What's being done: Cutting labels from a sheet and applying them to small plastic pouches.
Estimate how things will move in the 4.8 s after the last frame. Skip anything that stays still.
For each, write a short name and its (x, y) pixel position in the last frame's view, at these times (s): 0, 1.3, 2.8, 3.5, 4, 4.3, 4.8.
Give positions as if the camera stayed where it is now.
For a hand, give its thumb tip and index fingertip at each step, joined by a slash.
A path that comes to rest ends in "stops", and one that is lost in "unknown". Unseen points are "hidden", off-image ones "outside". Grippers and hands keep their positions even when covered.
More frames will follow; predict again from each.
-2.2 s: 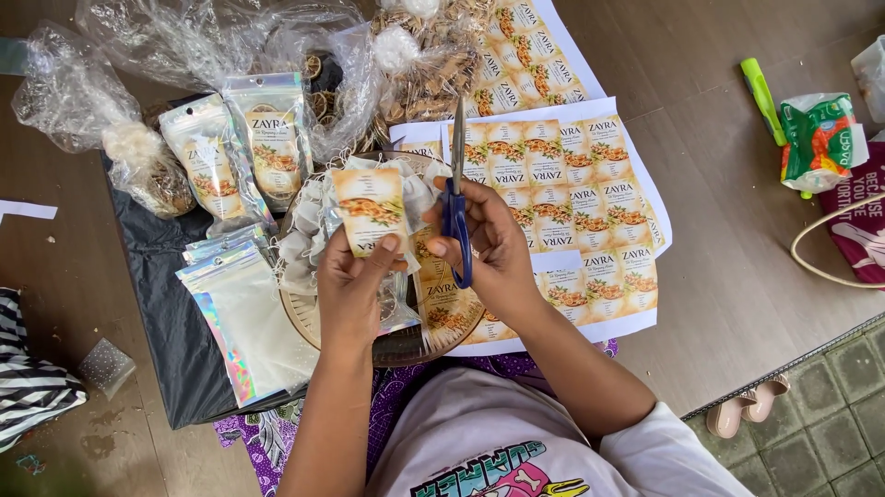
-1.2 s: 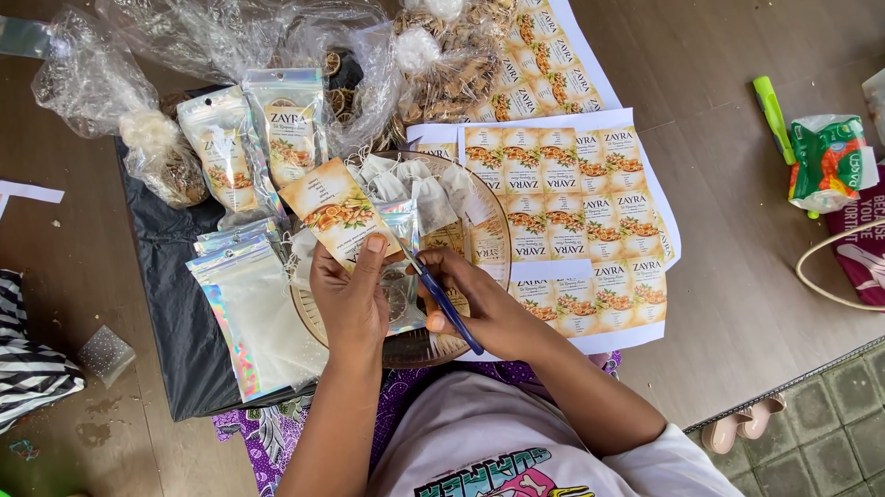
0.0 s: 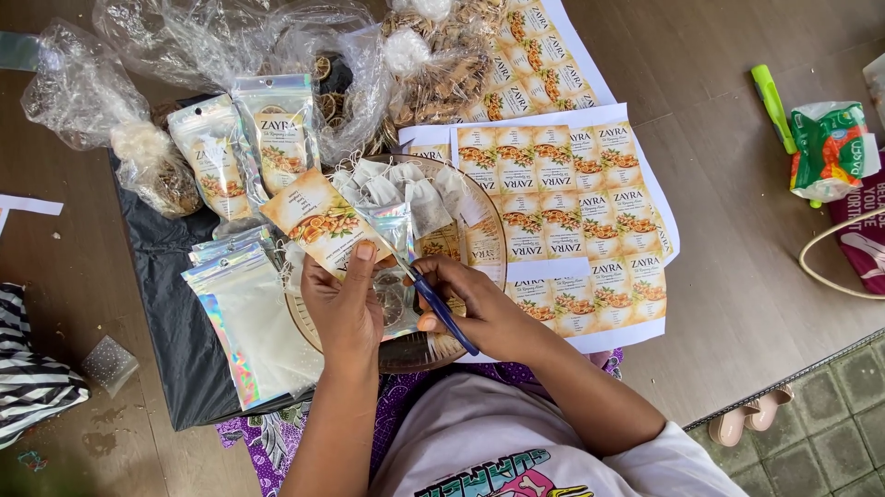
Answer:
blue-handled scissors: (413, 275) (418, 274) (430, 275) (436, 275) (440, 275) (443, 276) (447, 275)
single ZAYRA paper label: (325, 225) (339, 228) (368, 236) (379, 240) (383, 243) (387, 247) (394, 251)
left hand: (362, 244)/(337, 224) (382, 248)/(356, 229) (411, 260)/(388, 240) (418, 268)/(397, 248) (423, 275)/(403, 252) (424, 277)/(408, 257) (426, 281)/(412, 260)
right hand: (413, 318)/(407, 279) (417, 312)/(410, 281) (429, 308)/(420, 275) (432, 305)/(424, 272) (433, 308)/(424, 275) (435, 305)/(427, 274) (435, 297)/(427, 266)

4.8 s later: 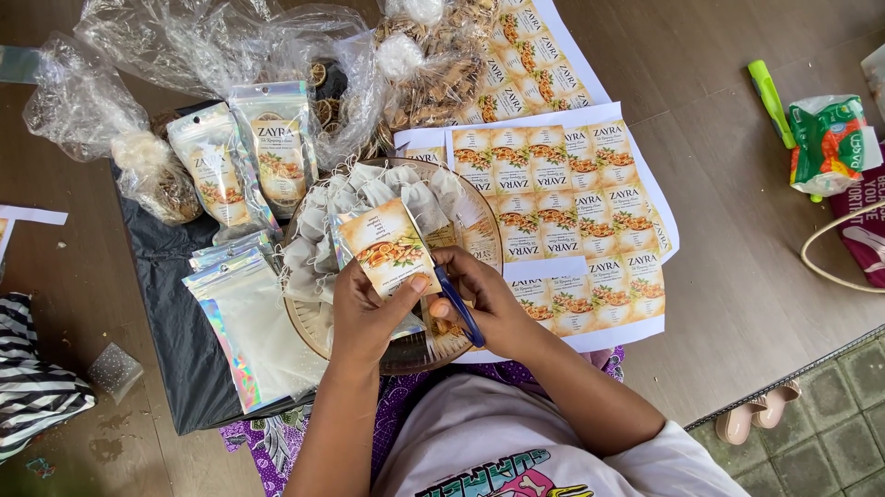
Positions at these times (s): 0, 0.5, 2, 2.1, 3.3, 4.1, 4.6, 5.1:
blue-handled scissors: (441, 275) (442, 274) (496, 234) (511, 233) (509, 267) (510, 256) (514, 266) (509, 255)
single ZAYRA paper label: (389, 253) (393, 254) (350, 224) (350, 226) (341, 230) (343, 233) (342, 231) (372, 227)
left hand: (421, 281)/(407, 261) (424, 284)/(411, 261) (386, 249)/(365, 223) (388, 250)/(363, 222) (377, 254)/(342, 219) (379, 257)/(346, 222) (377, 256)/(345, 223) (406, 256)/(386, 233)
right hand: (429, 297)/(422, 266) (429, 302)/(419, 271) (483, 263)/(496, 218) (494, 258)/(516, 214) (507, 236)/(498, 222) (503, 210)/(498, 210) (518, 240)/(504, 230) (467, 233)/(463, 202)

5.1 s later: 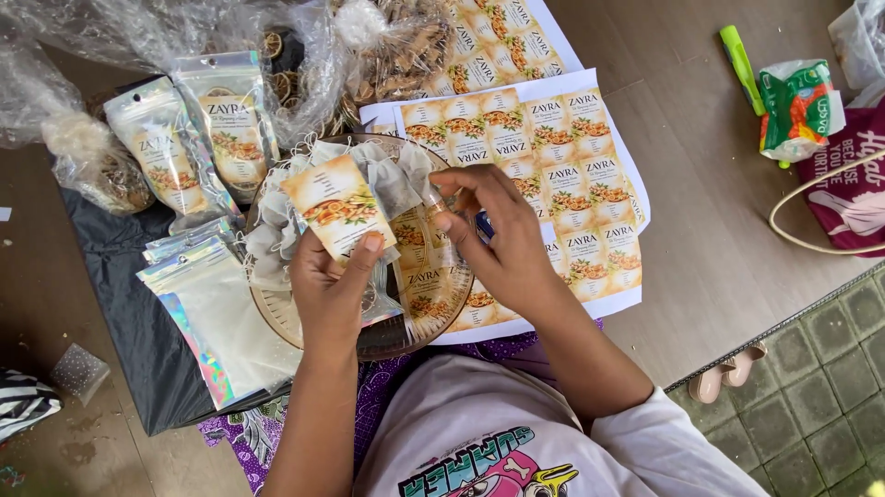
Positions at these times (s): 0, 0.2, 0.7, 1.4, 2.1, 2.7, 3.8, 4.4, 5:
single ZAYRA paper label: (340, 208) (399, 222) (379, 230) (375, 226) (363, 202) (421, 171) (421, 128) (452, 186) (425, 159)
holographic pouch with dried citrus and tea bags: (373, 283) (373, 283) (373, 283) (333, 225) (301, 221) (311, 227) (353, 247) (271, 188) (307, 244)
left hand: (379, 238)/(356, 215) (410, 247)/(393, 245) (292, 249)/(284, 236) (293, 252)/(284, 213) (239, 192)/(312, 161) (259, 200)/(348, 182) (335, 220)/(385, 198) (208, 167)/(303, 143) (250, 221)/(326, 189)
right hand: (441, 211)/(435, 178) (395, 243)/(409, 154) (389, 238)/(379, 229) (382, 230)/(357, 196) (362, 202)/(352, 196) (420, 173)/(441, 168) (417, 149)/(415, 127) (448, 199)/(444, 185) (438, 174)/(435, 156)

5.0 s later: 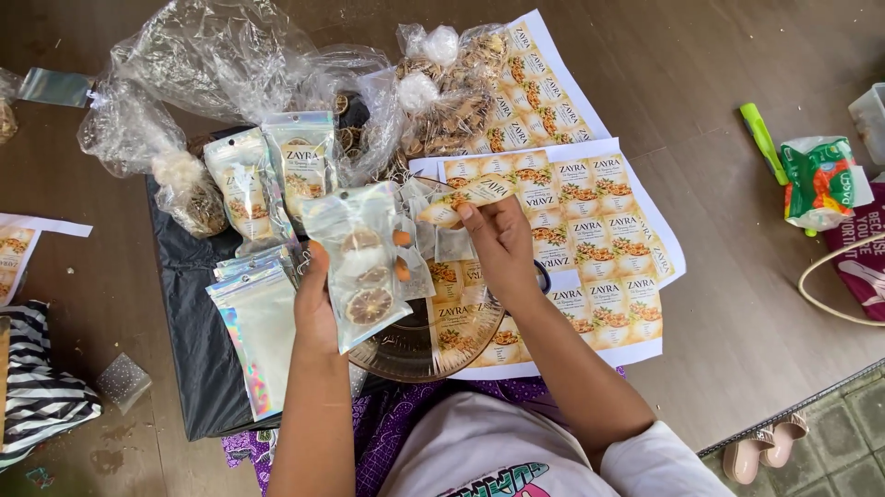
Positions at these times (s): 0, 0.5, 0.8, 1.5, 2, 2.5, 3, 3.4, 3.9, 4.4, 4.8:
single ZAYRA paper label: (463, 200) (447, 186) (449, 190) (442, 185) (439, 192) (442, 192) (420, 189) (416, 199) (472, 158) (459, 165) (445, 167)
holographic pouch with dried citrus and tea bags: (359, 264) (394, 274) (396, 276) (401, 273) (400, 273) (399, 274) (396, 273) (395, 273) (379, 204) (362, 204) (361, 206)
left hand: (316, 241)/(379, 219) (371, 240)/(429, 236) (378, 240)/(429, 235) (386, 250)/(430, 244) (384, 246)/(431, 244) (381, 247)/(429, 245) (382, 243)/(433, 241) (383, 243)/(431, 241) (299, 231)/(331, 196) (339, 232)/(322, 217) (337, 233)/(315, 215)
right hand: (474, 214)/(473, 199) (448, 197)/(453, 190) (454, 203)/(458, 194) (446, 190)/(450, 174) (441, 200)/(443, 183) (441, 207)/(439, 188) (428, 195)/(447, 217) (419, 215)/(417, 209) (449, 175)/(450, 178) (471, 187)/(460, 192) (449, 189)/(443, 187)

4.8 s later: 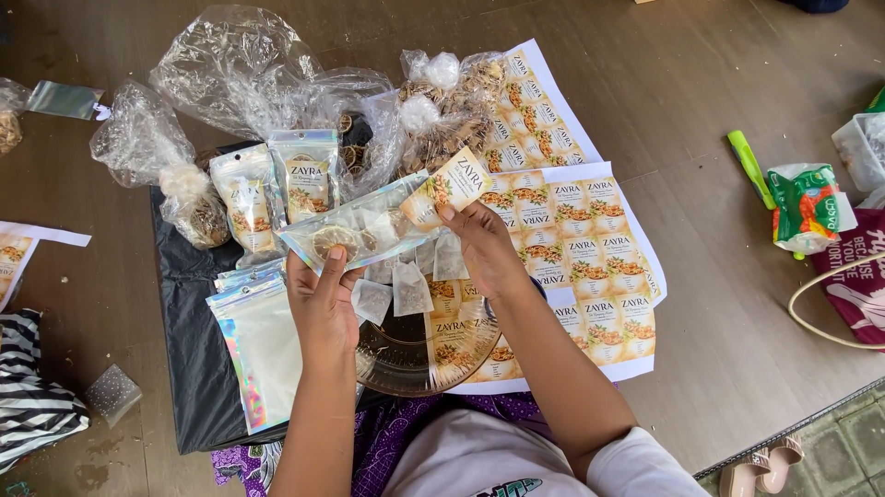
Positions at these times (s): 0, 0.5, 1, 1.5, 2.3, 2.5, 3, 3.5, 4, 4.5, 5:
single ZAYRA paper label: (444, 191) (431, 202) (412, 214) (402, 221) (407, 220) (398, 224) (392, 227) (383, 234) stops
left hand: (338, 252)/(317, 234) (342, 250)/(320, 230) (342, 251)/(315, 231) (345, 252)/(319, 232) (354, 252)/(331, 232) (351, 252)/(328, 234) (354, 250)/(330, 230) (335, 250)/(326, 234) (352, 250)/(334, 232) (346, 250)/(332, 235) (317, 257)/(319, 242)
right hand: (448, 212)/(442, 209) (437, 217)/(430, 212) (440, 214)/(435, 220) (439, 223)/(429, 224) (435, 221)/(445, 229) (430, 217)/(441, 231) (425, 226)/(436, 221) (427, 221)/(429, 225) (418, 234)/(427, 227) stops

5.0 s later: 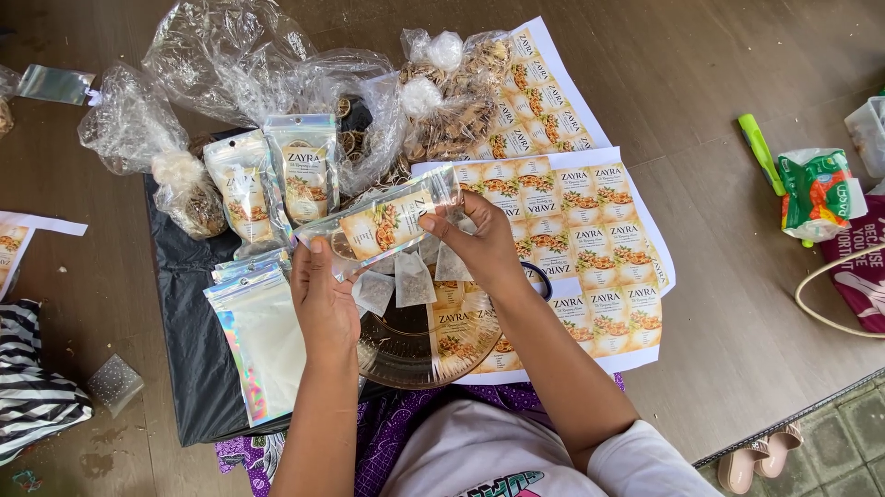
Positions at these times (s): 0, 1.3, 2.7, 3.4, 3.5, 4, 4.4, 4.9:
single ZAYRA paper label: (387, 225) (382, 227) (413, 238) (382, 254) (381, 254) (383, 254) (405, 265) (373, 216)
holographic pouch with dried citrus and tea bags: (379, 224) (378, 224) (419, 229) (378, 239) (377, 239) (381, 240) (407, 252) (373, 216)
left hand: (316, 248)/(319, 232) (310, 252)/(317, 236) (389, 254)/(381, 223) (391, 252)/(374, 222) (390, 252)/(371, 221) (396, 258)/(376, 224) (415, 266)/(395, 234) (333, 248)/(311, 216)
right hand: (423, 221)/(435, 220) (422, 223)/(429, 216) (441, 204)/(481, 153) (409, 232)/(409, 195) (408, 234)/(411, 198) (415, 231)/(419, 186) (422, 227)/(432, 204) (436, 210)/(448, 222)

